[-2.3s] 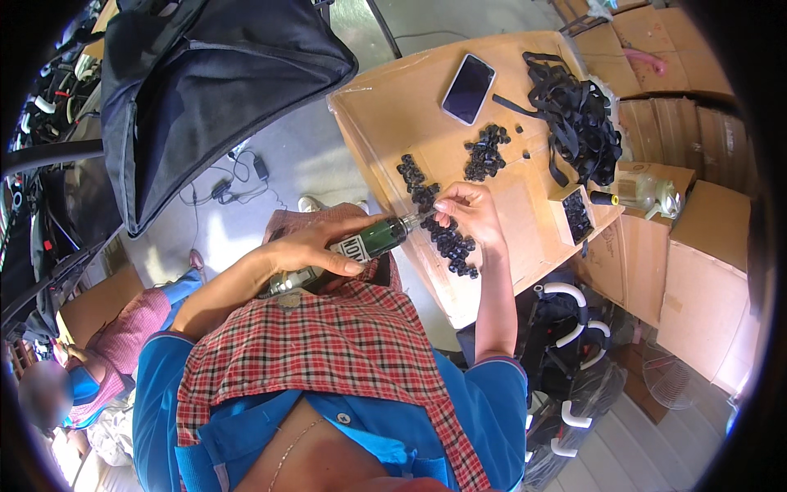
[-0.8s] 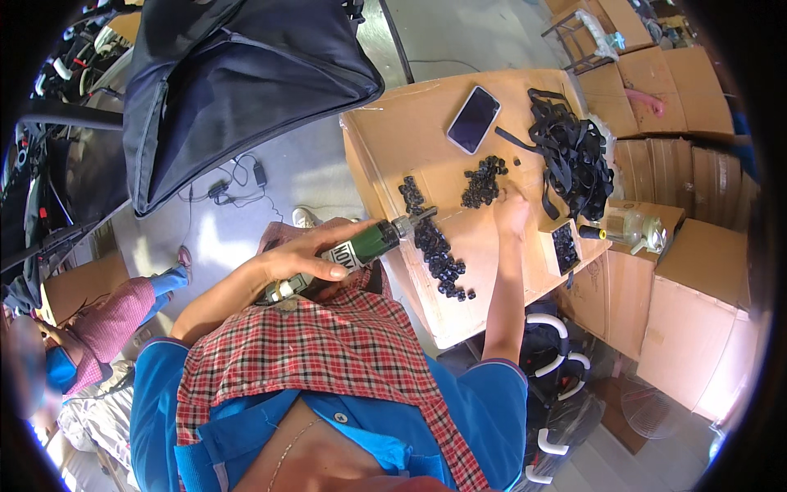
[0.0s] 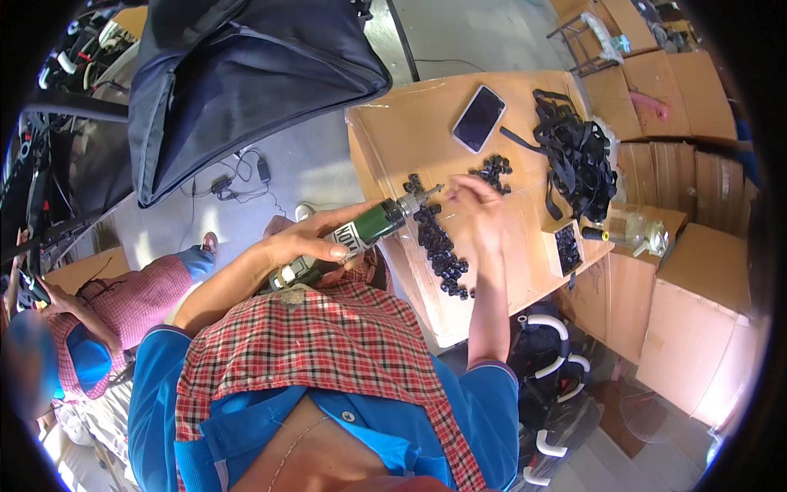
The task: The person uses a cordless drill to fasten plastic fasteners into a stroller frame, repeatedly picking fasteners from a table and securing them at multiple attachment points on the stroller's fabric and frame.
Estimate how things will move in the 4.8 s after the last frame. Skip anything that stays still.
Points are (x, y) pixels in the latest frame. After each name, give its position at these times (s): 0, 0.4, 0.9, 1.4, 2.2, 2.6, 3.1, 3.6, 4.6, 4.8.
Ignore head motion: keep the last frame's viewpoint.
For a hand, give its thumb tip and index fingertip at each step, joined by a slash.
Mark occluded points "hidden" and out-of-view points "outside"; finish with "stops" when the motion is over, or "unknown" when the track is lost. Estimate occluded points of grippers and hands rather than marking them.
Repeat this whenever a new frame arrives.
green electric screwdriver: (352, 236) (351, 236) (349, 241) (344, 226) (316, 227) (148, 234) (68, 199) (63, 166) (41, 120) (43, 113)
black stroller: (246, 74) (246, 74) (246, 74) (246, 74) (246, 74) (246, 74) outside hidden hidden hidden
small black plastic fastener: hidden (440, 186) (441, 190) (453, 163) (331, 89) (164, 36) (66, 89) hidden hidden hidden
left hand: (343, 255)/(382, 206) (349, 255)/(383, 209) (346, 263)/(377, 213) (329, 251)/(381, 187) (296, 267)/(353, 174) (126, 303)/(192, 141) (60, 250)/(85, 142) (53, 213)/(78, 112) unknown
right hand: (457, 188)/(455, 176) (446, 190)/(438, 180) (448, 187)/(441, 183) (478, 150)/(454, 133) (477, 116)/(415, 77) unknown

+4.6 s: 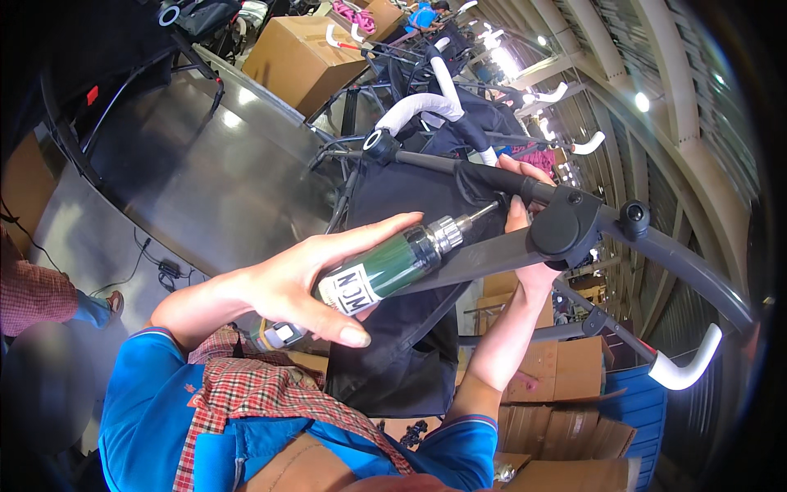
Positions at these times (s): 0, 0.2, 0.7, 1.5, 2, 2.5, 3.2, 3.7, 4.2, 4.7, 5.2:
green electric screwdriver: (371, 276) (379, 276) (383, 279) (393, 301) (382, 281) (228, 342) (208, 344) (243, 298) (274, 283) (294, 277) (290, 281)
black stroller: (418, 234) (418, 220) (414, 214) (417, 217) (434, 262) (389, 258) (228, 139) (180, 120) (159, 109) stops
black stroller: (473, 117) (473, 117) (473, 117) (473, 117) (473, 117) (473, 117) (473, 117) (473, 117) (473, 117) (473, 117) (434, 121)
left hand: (364, 347)/(408, 215) (370, 345)/(414, 223) (377, 345)/(419, 215) (400, 355)/(431, 236) (338, 296)/(410, 256) (226, 302)/(236, 320) (207, 318)/(215, 330) (258, 285)/(257, 293) (302, 268)/(300, 278) (308, 267)/(306, 279) (307, 269)/(306, 281)
right hand: (508, 193)/(516, 169) (512, 195)/(519, 166) (514, 194)/(525, 164) (513, 198)/(530, 163) (489, 205)/(516, 166) (515, 311)/(513, 300) (301, 168)/(309, 170) (283, 188)/(285, 178) (502, 166)/(503, 180) (441, 195)/(442, 205) (494, 167)/(487, 171)

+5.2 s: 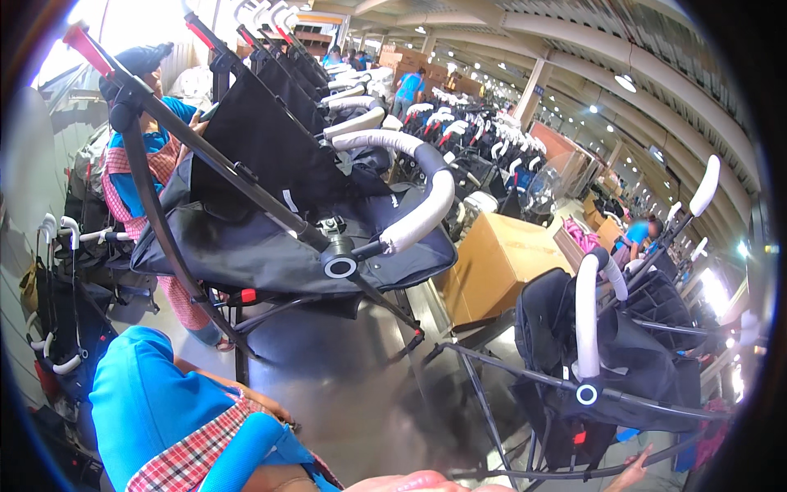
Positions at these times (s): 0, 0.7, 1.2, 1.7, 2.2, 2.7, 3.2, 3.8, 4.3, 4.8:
green electric screwdriver: (288, 424) (246, 409) (243, 376) (280, 368) (319, 378) (316, 374) (220, 363) (184, 473) outside outside
black stroller: (603, 375) (298, 369) (259, 480) (387, 489) (394, 471) (401, 461) (313, 485) outside stops
left hand: (312, 434)/(303, 442) (273, 416)/(267, 424) (276, 373)/(277, 386) (344, 381)/(344, 397) (363, 383)/(366, 387) (348, 391)/(354, 390) (252, 364)/(261, 385) (179, 490)/outside outside outside
right hand: (645, 449)/(634, 455) (389, 425)/(377, 432) (242, 327)/(277, 343) outside outside outside outside outside outside outside

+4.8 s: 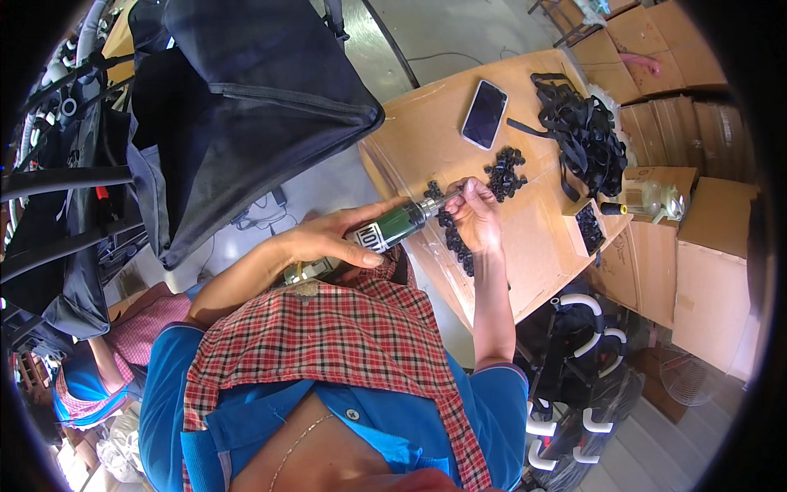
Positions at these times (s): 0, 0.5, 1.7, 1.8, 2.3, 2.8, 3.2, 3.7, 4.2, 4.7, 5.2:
green electric screwdriver: (369, 237) (373, 233) (212, 240) (195, 242) (111, 306) (142, 288) (105, 271) (42, 228) (37, 191) (32, 172) (91, 214)
black stroller: (234, 105) (234, 105) (234, 105) (234, 105) (234, 105) outside outside hidden (88, 57) (95, 41) (132, 33)
small black plastic fastener: (462, 187) (461, 186) outside outside hidden (86, 79) hidden hidden hidden hidden hidden
left hand: (383, 262)/(402, 200) (382, 260)/(403, 206) (223, 325)/(227, 121) (210, 327)/(204, 125) (146, 400)/(95, 188) (164, 390)/(130, 183) (126, 369)/(101, 173) (51, 320)/(38, 113) unknown
right hand: (471, 184)/(461, 185) (467, 185)/(457, 189) outside outside unknown

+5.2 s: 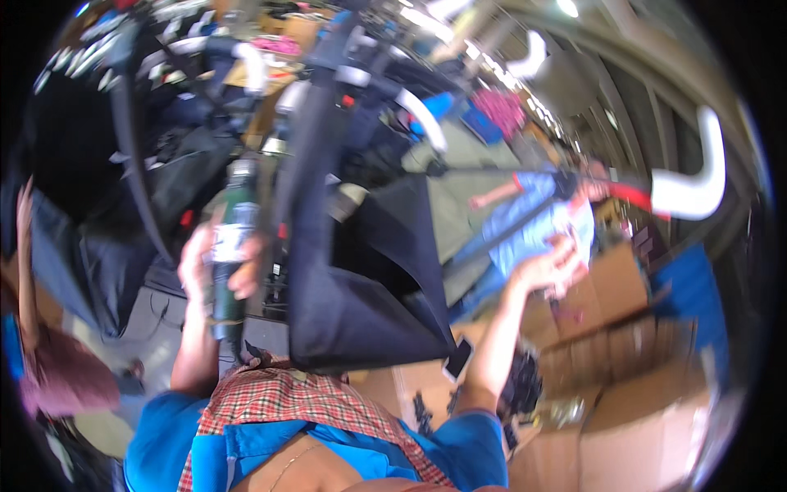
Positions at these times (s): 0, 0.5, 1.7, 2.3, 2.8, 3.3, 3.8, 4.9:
green electric screwdriver: (234, 246) (217, 304) (275, 291) (237, 260) (271, 259) (259, 269) (243, 273) (246, 267)
black stroller: (363, 209) (299, 225) (263, 191) (251, 178) (246, 173) (243, 180) (225, 183) (232, 165)
left hand: (199, 221)/(246, 214) (177, 321)/(227, 333) (252, 274)/(284, 270) (219, 237)/(249, 230) (254, 244)/(284, 235) (262, 248)/(287, 228) (232, 257)/(263, 242) (250, 251)/(259, 227)
right hand: (565, 237)/(564, 228) (379, 222)/(358, 225) (335, 235)/(320, 227) (317, 221)/(310, 209) (330, 219)/(320, 215) (312, 195)/(311, 193) (294, 203)/(299, 208) (281, 194)/(294, 188)

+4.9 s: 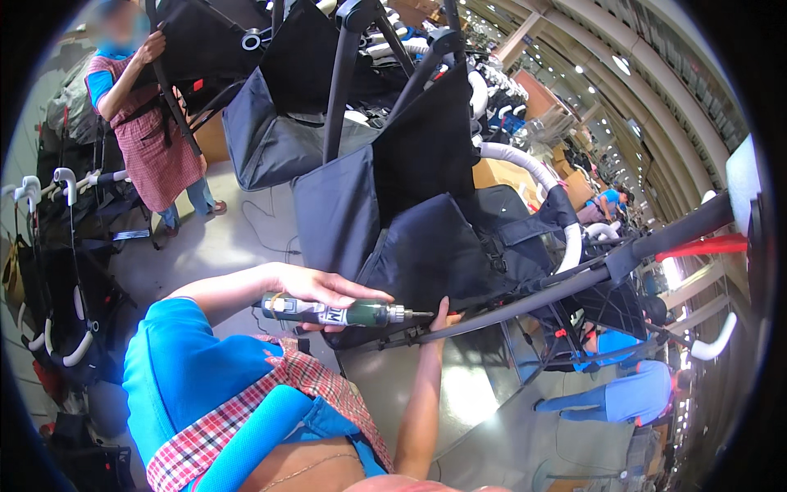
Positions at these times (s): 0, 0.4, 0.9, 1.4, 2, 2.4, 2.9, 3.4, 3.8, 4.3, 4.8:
green electric screwdriver: (342, 312) (341, 315) (339, 312) (339, 313) (341, 316) (338, 274) (385, 326) (373, 338) (377, 338) (337, 352) (325, 376)
black stroller: (437, 234) (434, 237) (436, 226) (433, 228) (436, 226) (405, 213) (403, 166) stops
black stroller: (584, 314) (584, 314) (584, 314) (584, 314) (584, 314) (584, 314) (584, 314) (592, 297) (576, 311) (475, 338) (501, 330)
left hand: (354, 308)/(388, 301) (354, 300)/(390, 306) (355, 303)/(389, 301) (355, 302)/(389, 305) (360, 307)/(393, 298) (348, 270)/(368, 243) (398, 317)/(400, 322) (384, 334)/(378, 339) (389, 335)/(387, 340) (348, 361)/(352, 367) (335, 383)/(335, 387)
right hand: (446, 297)/(461, 303) (447, 303)/(466, 304) (451, 299)/(462, 302) (449, 299)/(463, 302) (453, 298)/(461, 299) (425, 257)/(426, 262) (432, 291)/(438, 298) (553, 322)/(543, 324) (517, 337)/(506, 339) (402, 366)/(402, 379) (534, 387)/(540, 386)

